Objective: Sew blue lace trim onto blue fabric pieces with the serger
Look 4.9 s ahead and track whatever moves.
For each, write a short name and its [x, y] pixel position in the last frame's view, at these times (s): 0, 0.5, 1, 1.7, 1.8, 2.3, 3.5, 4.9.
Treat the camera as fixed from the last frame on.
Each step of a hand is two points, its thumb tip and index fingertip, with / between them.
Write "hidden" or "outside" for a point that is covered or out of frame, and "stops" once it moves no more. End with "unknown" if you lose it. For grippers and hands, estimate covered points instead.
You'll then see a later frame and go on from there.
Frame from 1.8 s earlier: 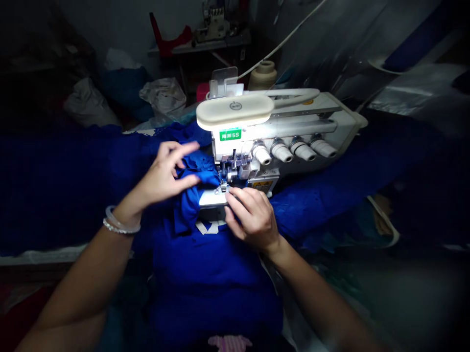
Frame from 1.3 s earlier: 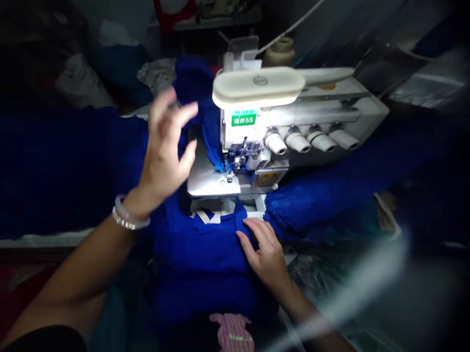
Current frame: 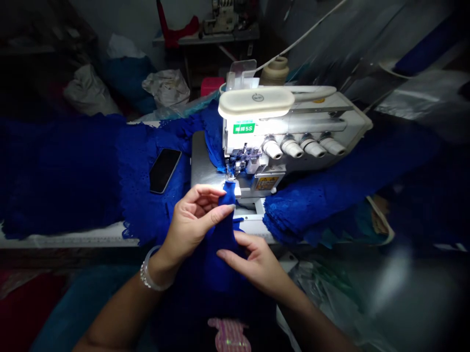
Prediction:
plain blue fabric piece: [219, 240] [221, 239] [226, 235] [214, 240] [215, 239] [215, 240] [227, 237] [235, 262]
left hand: [232, 211]/[226, 195] [236, 201]/[232, 191] [242, 194]/[249, 193] [226, 186]/[227, 185] [226, 187]/[226, 186] [222, 184]/[222, 185] [210, 216]/[222, 197] [302, 222]/[316, 206]
right hand: [219, 251]/[218, 247] [242, 215]/[254, 221] [242, 204]/[249, 210] [224, 214]/[227, 193] [226, 215]/[229, 191] [228, 217]/[233, 188] [248, 249]/[241, 239] [270, 276]/[265, 285]

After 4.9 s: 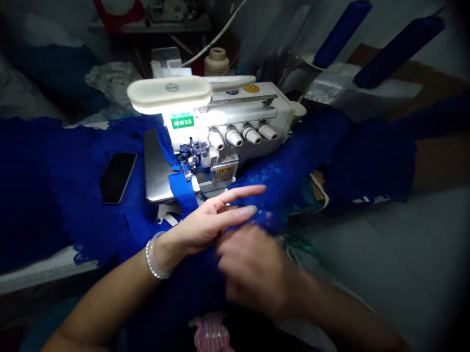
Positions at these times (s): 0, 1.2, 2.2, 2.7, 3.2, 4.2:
plain blue fabric piece: [192, 259] [177, 271] [167, 256] [178, 256] [180, 255] [175, 255]
blue lace strip: [253, 210] [188, 230] [184, 228] [183, 227] [185, 226] [180, 223]
left hand: [246, 206]/[259, 189] [176, 218]/[160, 189] [176, 179]/[177, 165] [175, 189]/[173, 180] [179, 184]/[182, 184] [166, 200]/[165, 199]
right hand: [225, 263]/[222, 272] [184, 242]/[183, 233] [186, 201]/[190, 205] [187, 212]/[197, 221] [193, 210]/[189, 187] [188, 205]/[180, 194]

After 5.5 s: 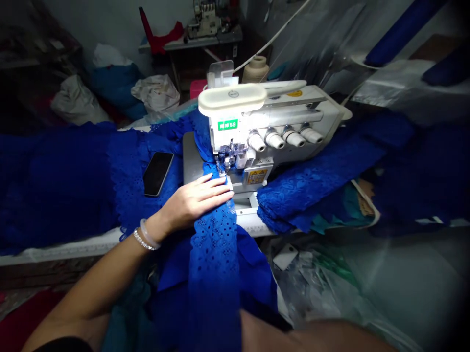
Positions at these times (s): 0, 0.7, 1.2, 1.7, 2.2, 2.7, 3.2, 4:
plain blue fabric piece: [180, 264] [217, 255] [221, 248] [228, 247] [236, 250] [224, 230] [226, 212] [237, 267]
blue lace strip: [215, 249] [219, 208] [220, 197] [223, 195] [226, 201] [207, 202] [206, 213] [220, 242]
left hand: [212, 204]/[231, 198] [208, 231]/[228, 220] [220, 235]/[234, 229] [221, 239]/[233, 233] [224, 241]/[234, 238] [213, 203]/[209, 206] [205, 223]/[195, 224] [221, 320]/[232, 315]

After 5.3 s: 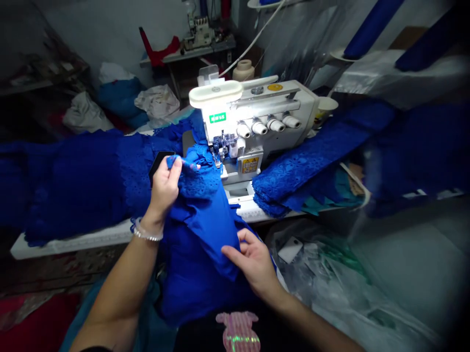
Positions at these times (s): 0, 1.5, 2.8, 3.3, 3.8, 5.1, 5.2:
plain blue fabric piece: [209, 225] [198, 233] [208, 194] [196, 156] [193, 149] [194, 128] [194, 128]
blue lace strip: [195, 179] [225, 213] [221, 200] [212, 166] [201, 157] [203, 150] [203, 150]
stack of blue fabric pieces: [198, 288] [198, 288] [198, 288] [198, 288] [198, 288] [218, 245] [220, 250]
left hand: [178, 157]/[184, 162] [236, 286]/[246, 282] [209, 174]/[218, 172] [203, 184]/[217, 174] [186, 139]/[187, 131] [193, 235]/[202, 231] [190, 246]/[199, 243]
right hand: [222, 246]/[233, 246] [250, 286]/[235, 270] [240, 244]/[226, 239] [226, 190]/[217, 186] [229, 191]/[224, 183] [241, 229]/[237, 229] [237, 229]/[230, 232]

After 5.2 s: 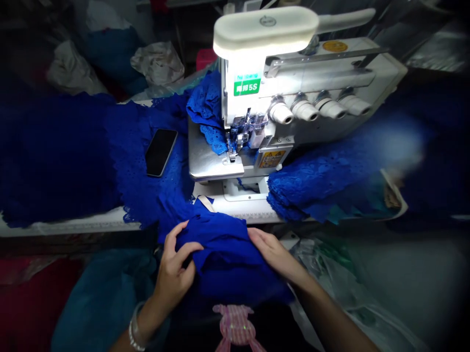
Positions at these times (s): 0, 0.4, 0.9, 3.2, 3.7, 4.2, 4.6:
stack of blue fabric pieces: [224, 259] [217, 261] [218, 255] [221, 246] [220, 269] stops
left hand: [190, 250]/[200, 247] [200, 272]/[205, 273] [202, 238]/[205, 238] [190, 261]/[196, 241] [181, 266]/[195, 240] [189, 221]/[199, 213] [233, 186]/[242, 187]
right hand: [245, 235]/[236, 235] [229, 275]/[216, 243] [231, 233]/[228, 228] unknown

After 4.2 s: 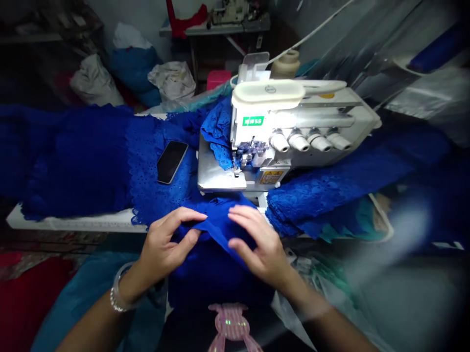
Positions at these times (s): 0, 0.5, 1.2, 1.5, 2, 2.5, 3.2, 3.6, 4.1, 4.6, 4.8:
plain blue fabric piece: [217, 235] [223, 232] [223, 217] [223, 215] [230, 219] [242, 221] [217, 230] stops
blue lace strip: hidden hidden hidden hidden hidden hidden [334, 211] [241, 215] [232, 209] [230, 202] [229, 202]
left hand: [197, 225]/[207, 219] [237, 198]/[244, 199] [236, 176]/[236, 176] [229, 180]/[232, 176] [231, 197]/[241, 181] [230, 199]/[241, 185] [317, 218]/[330, 222] [240, 198]/[242, 208] [229, 175]/[236, 171] [228, 179]/[226, 175] [226, 180]/[224, 177]
right hand: [224, 238]/[223, 218] [232, 225]/[233, 213] [232, 212]/[231, 188] [229, 217]/[238, 178] [233, 210]/[245, 173] [268, 228]/[265, 216] [320, 228]/[329, 206] [240, 240]/[233, 222] [237, 201]/[237, 206] [238, 213]/[242, 220] [236, 214]/[242, 217]

